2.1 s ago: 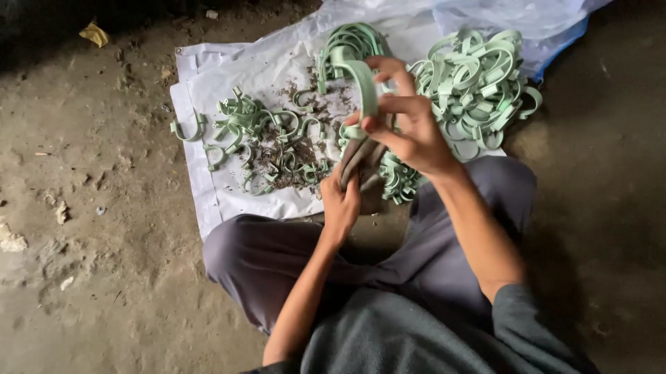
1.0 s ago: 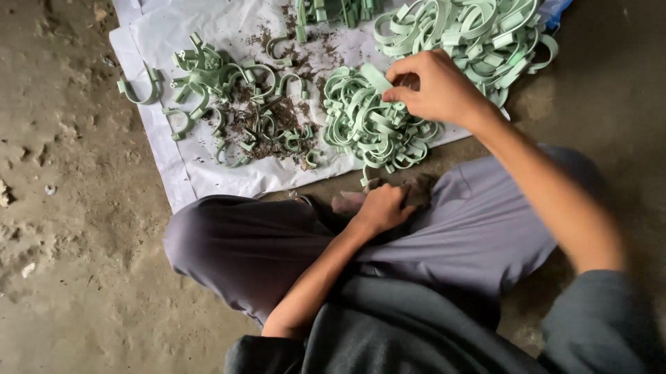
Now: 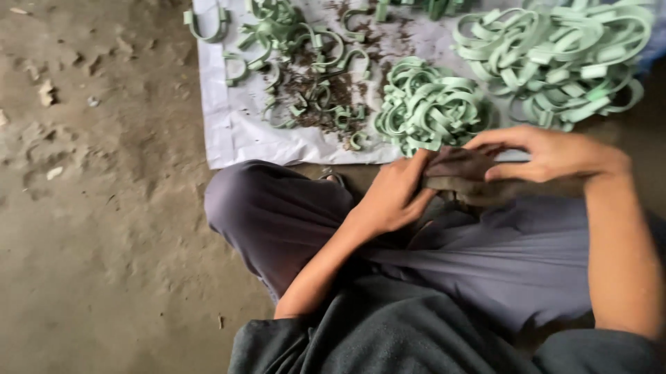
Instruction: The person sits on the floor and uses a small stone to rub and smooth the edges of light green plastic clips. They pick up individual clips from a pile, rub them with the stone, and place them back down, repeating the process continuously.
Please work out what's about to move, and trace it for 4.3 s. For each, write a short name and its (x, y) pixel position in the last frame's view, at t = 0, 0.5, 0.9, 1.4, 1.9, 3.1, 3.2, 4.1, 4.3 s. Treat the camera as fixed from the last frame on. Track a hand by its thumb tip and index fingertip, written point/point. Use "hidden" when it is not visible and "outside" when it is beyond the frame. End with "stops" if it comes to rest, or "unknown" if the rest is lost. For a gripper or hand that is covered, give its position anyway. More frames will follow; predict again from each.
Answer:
dirty brown and pink rag: (458, 171) (504, 149) (552, 147) (523, 74) (551, 117) (481, 140) (468, 138) (495, 187) (484, 188)
light green plastic clip: (332, 48) (332, 48) (332, 48) (332, 48) (322, 34) (381, 28) (409, 57) (451, 150) (470, 119)
left hand: (434, 187)/(429, 170) (434, 223)/(446, 170) (303, 56)/(300, 49) (315, 73)/(325, 62) (314, 18)/(319, 21) (397, 83)/(400, 54) (413, 114)/(424, 71) (446, 229)/(439, 191) (446, 185)/(448, 149)
right hand: (489, 177)/(463, 149) (597, 113)/(571, 107) (659, 78)/(661, 63) (638, 51)/(595, 31) (665, 111)/(597, 76) (447, 125)/(489, 72) (452, 104)/(454, 77) (467, 175)/(468, 168) (461, 175)/(469, 166)

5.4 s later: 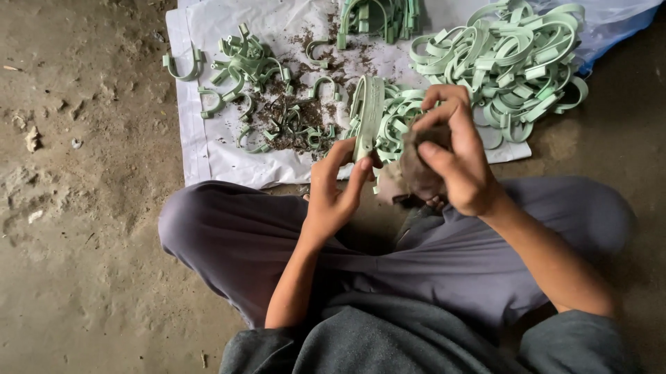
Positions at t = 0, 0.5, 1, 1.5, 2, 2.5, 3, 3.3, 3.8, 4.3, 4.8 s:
dirty brown and pink rag: (418, 166) (378, 145) (389, 173) (411, 184) (402, 187) (426, 155) (415, 161) (409, 174) (418, 155) (376, 175) (371, 150)
light green plastic clip: (369, 114) (370, 114) (381, 125) (386, 128) (378, 137) (373, 134) (397, 139) (395, 145) (354, 120) (355, 117) (349, 103)
left hand: (364, 160)/(370, 146) (365, 162)/(368, 145) (378, 171)/(378, 156) (376, 173)/(382, 157) (370, 177)/(379, 164) (334, 175)/(360, 173) (389, 197)/(363, 139) (401, 202)/(388, 172) (361, 165)/(364, 165) (363, 168)/(354, 164) (352, 148)/(347, 149)
right hand: (420, 147)/(418, 132) (382, 149)/(368, 135) (397, 158)/(382, 144) (410, 148)/(393, 134) (401, 155)/(387, 143) (437, 119)/(430, 90) (397, 124)/(392, 148) (393, 133)/(395, 159) (415, 130)/(421, 111) (357, 147)/(361, 138) (368, 133)/(365, 110)

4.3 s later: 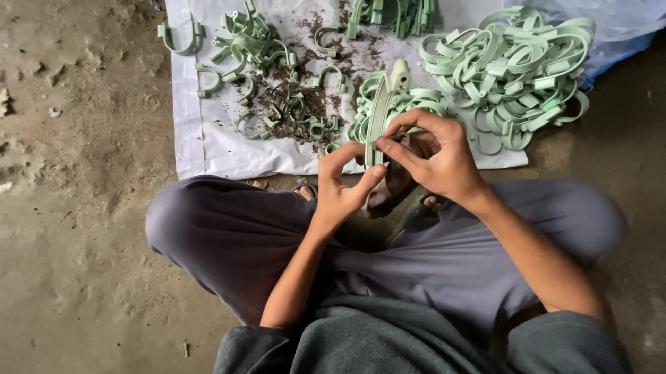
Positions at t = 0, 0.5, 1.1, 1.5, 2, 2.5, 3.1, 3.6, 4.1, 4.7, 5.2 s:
dirty brown and pink rag: (398, 175) (393, 148) (403, 156) (401, 132) (423, 144) (404, 130) (403, 156) (402, 153) (406, 164) (400, 172) (400, 175)
light green plastic clip: (379, 112) (373, 96) (395, 101) (353, 88) (362, 92) (390, 103) (387, 105) (381, 104) (393, 111) stops
left hand: (383, 166)/(373, 161) (372, 144)/(366, 144) (387, 156)/(378, 148) (350, 140)/(354, 132) (364, 151)/(363, 135) (387, 158)/(387, 151) (372, 158)/(372, 150) (374, 159)/(374, 146) (387, 170)/(378, 162) (384, 157)/(381, 164) (382, 155)/(379, 171)
right hand: (380, 144)/(386, 135) (391, 130)/(391, 106) (387, 132)/(389, 122) (398, 135)/(413, 105) (458, 119)/(469, 93) (400, 119)/(395, 104) (393, 151)/(371, 136) (382, 157)/(378, 130) (383, 165)/(387, 113) (405, 112)/(391, 100) (398, 127)/(379, 117)

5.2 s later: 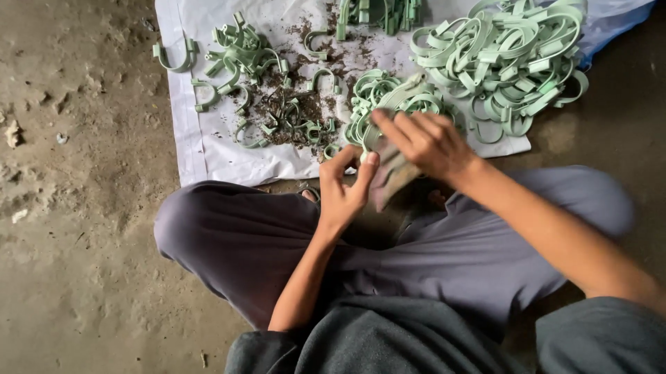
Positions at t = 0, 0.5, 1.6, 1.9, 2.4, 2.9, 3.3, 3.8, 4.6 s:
dirty brown and pink rag: (393, 171) (386, 160) (376, 135) (396, 156) (408, 154) (417, 142) (394, 163) (382, 161) (381, 154)
light green plastic clip: (385, 108) (385, 109) (372, 121) (375, 121) (379, 132) (378, 137) (366, 140) (363, 135) (336, 142)
left hand: (373, 153)/(372, 169) (364, 148)/(365, 169) (363, 161)/(368, 164) (361, 162)/(365, 163) (366, 162)/(370, 160) (368, 157)/(371, 153) (373, 152)/(373, 142) (361, 149)/(367, 142) (365, 144)/(366, 138)
right hand: (387, 124)/(367, 116) (386, 151)/(361, 140) (386, 147)/(366, 137) (387, 131)/(371, 121) (409, 107)/(389, 103) (422, 95)/(400, 79) (382, 148)/(371, 137) (385, 145)/(356, 134) (390, 131)/(364, 121)

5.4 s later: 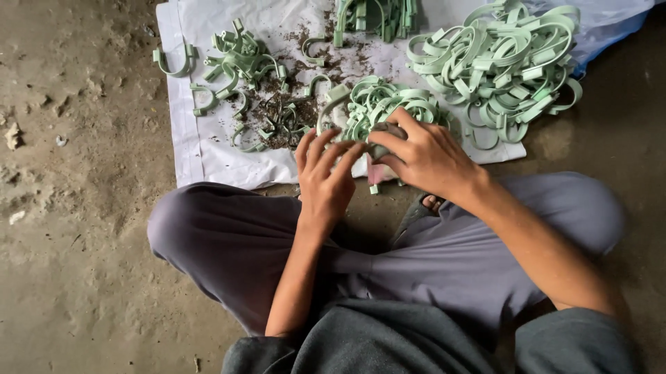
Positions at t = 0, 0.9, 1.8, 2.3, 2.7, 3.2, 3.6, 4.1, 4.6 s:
dirty brown and pink rag: (385, 148) (373, 157) (403, 162) (422, 141) (423, 132) (412, 142) (395, 154) (396, 154) (389, 157)
light green plastic clip: (327, 119) (346, 126) (366, 124) (359, 148) (360, 156) (350, 159) (343, 158) stops
left hand: (348, 149)/(365, 146) (347, 158)/(352, 161) (375, 167)/(373, 152) (368, 166)/(370, 157) (381, 167)/(371, 155) (378, 169)/(368, 164) (366, 160)/(368, 164) stops
right hand: (379, 154)/(372, 138) (367, 166)/(355, 161) (385, 149)/(384, 139) (412, 122)/(413, 111) (403, 111)/(399, 100) (397, 129)/(398, 120) (386, 138)/(384, 133) (382, 143)/(381, 137) (381, 139)/(379, 137)

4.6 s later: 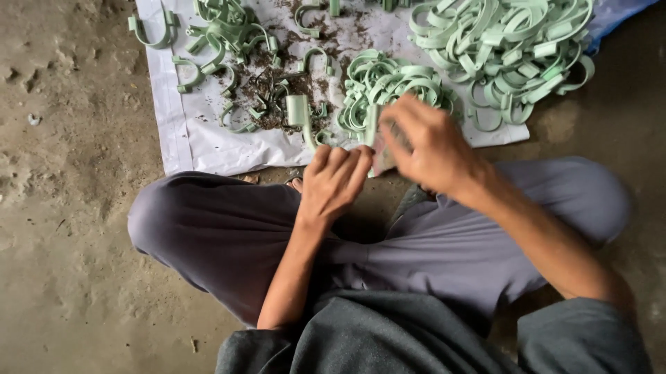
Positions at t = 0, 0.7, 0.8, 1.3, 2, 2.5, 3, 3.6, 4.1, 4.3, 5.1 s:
dirty brown and pink rag: (389, 145) (433, 133) (436, 129) (444, 122) (399, 129) (403, 136) (411, 138) (421, 122) (432, 137) (436, 136) (390, 157)
light green plastic clip: (337, 145) (347, 156) (347, 156) (351, 137) (358, 131) (361, 138) (346, 140) (376, 109) (400, 116) (403, 120) (369, 100)
left hand: (359, 151)/(364, 154) (350, 173)/(343, 169) (352, 170)/(342, 171) (334, 159)/(342, 161) (343, 154)/(351, 162) (345, 158)/(352, 169) (328, 172)/(332, 174) (353, 168)/(377, 169) (385, 186)/(390, 167) (386, 189)/(390, 167) (367, 168)/(359, 152)
right hand: (381, 126)/(379, 123) (415, 120)/(424, 96) (416, 118)/(422, 103) (439, 83)/(442, 76) (386, 106)/(384, 112) (405, 86)/(395, 89) (401, 128)/(395, 116) (423, 95)/(409, 96) (442, 93)/(419, 99) (418, 106)/(415, 105) (374, 145)/(363, 134)

